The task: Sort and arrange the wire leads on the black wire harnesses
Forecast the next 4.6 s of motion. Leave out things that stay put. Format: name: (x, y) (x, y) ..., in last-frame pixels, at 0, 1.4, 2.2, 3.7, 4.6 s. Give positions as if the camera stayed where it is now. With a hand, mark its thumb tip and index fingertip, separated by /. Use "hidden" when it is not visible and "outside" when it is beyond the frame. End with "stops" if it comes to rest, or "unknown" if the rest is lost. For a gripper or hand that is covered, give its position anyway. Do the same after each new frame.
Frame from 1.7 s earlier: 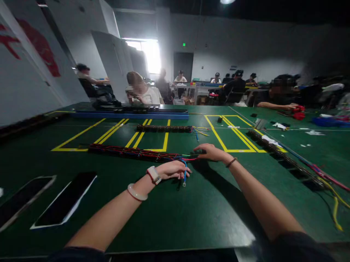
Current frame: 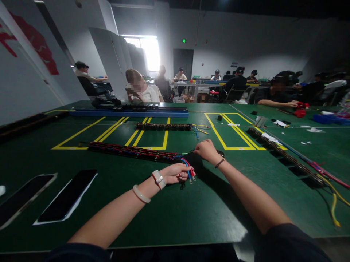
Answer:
left hand: (193, 169)/(194, 173) (191, 168)/(191, 170) (191, 167)/(192, 170) (187, 167)/(179, 171) (190, 169)/(190, 174)
right hand: (194, 152)/(197, 152) (185, 140)/(185, 147) (188, 146)/(186, 143) (194, 154)/(188, 148) (198, 158)/(195, 152)

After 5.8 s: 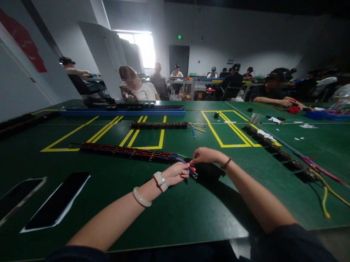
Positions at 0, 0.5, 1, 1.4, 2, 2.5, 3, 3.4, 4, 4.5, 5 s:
left hand: (191, 165)/(192, 166) (188, 166)/(186, 171) (188, 165)/(186, 169) (186, 164)/(188, 168) (186, 167)/(186, 167) (187, 164)/(187, 170) (180, 173)/(178, 172) (170, 170)/(173, 170) (177, 161)/(172, 165) (171, 162)/(172, 155) (172, 161)/(172, 156)
right hand: (191, 163)/(195, 163) (190, 149)/(193, 149) (189, 157)/(188, 153) (189, 158)/(188, 158) (164, 152)/(166, 153) (191, 151)/(189, 149) (193, 153)/(189, 151) (193, 153)/(189, 151) (191, 152)/(188, 148) (168, 190)/(163, 182) (185, 156)/(175, 153)

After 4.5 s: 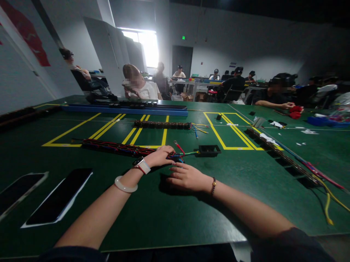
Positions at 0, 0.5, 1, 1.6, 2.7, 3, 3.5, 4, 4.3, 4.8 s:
black harness with red and blue leads: (139, 151) (139, 151) (139, 152) (138, 151) (162, 131) stops
black harness with yellow leads: (278, 155) (278, 155) (278, 155) (278, 155) (278, 155) (278, 155) (275, 152) (273, 149) (266, 138) (171, 153)
left hand: (174, 162)/(175, 155) (175, 162)/(175, 156) (175, 161)/(174, 157) (170, 158)/(172, 150) (142, 157)/(144, 157) (144, 158)/(146, 158) (151, 163)/(153, 163) stops
right hand: (172, 190)/(166, 182) (189, 157)/(179, 153) (190, 160)/(187, 157) (175, 163)/(175, 152) (190, 133)/(194, 126) (196, 136)/(196, 132) (280, 157)/(292, 157) (276, 154)/(280, 156) (274, 148)/(277, 148) (189, 156)/(190, 154)

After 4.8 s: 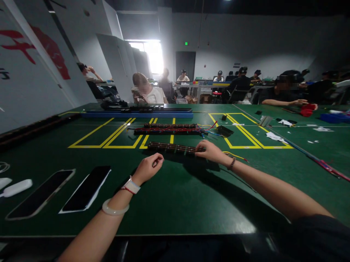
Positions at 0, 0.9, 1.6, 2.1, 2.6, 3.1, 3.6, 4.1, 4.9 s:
black harness with yellow leads: (179, 150) (157, 153) (154, 154) (151, 153) stops
left hand: (163, 162)/(163, 162) (168, 164)/(170, 166) (191, 160)/(195, 163) (190, 160)/(193, 161) (186, 158)/(191, 162) (186, 158)/(192, 157) (191, 162)/(193, 165) (188, 158)/(192, 163) (189, 164)/(184, 168)
right hand: (196, 154)/(196, 152) (192, 156)/(190, 148) (185, 158)/(187, 160) (190, 159)/(189, 159) (187, 164)/(189, 162) (191, 165)/(194, 166) (193, 156)/(188, 152) (191, 160)/(186, 156) (192, 159)/(186, 155)

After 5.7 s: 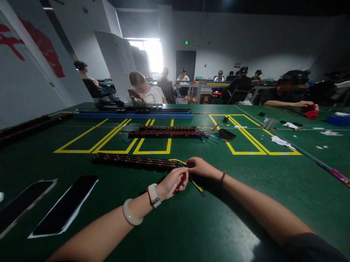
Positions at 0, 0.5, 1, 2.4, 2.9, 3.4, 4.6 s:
left hand: (188, 168)/(187, 177) (184, 164)/(192, 172) (184, 164)/(186, 171) (189, 172)/(191, 176) (186, 173)/(183, 184) (187, 177)/(182, 182) (182, 165)/(188, 173)

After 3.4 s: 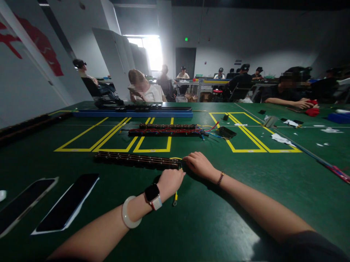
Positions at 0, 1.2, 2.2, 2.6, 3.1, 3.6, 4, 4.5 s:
left hand: (188, 175)/(182, 180) (182, 163)/(188, 171) (188, 169)/(190, 173) (186, 167)/(190, 173) (186, 168)/(183, 176) (194, 178)/(189, 184) (193, 171)/(192, 183) (186, 165)/(195, 171)
right hand: (187, 163)/(184, 161) (184, 171)/(185, 171) (189, 165)/(182, 160) (187, 163)/(181, 158) (187, 160)/(184, 155) (182, 165)/(181, 155) (184, 166)/(184, 163) (186, 164)/(183, 162)

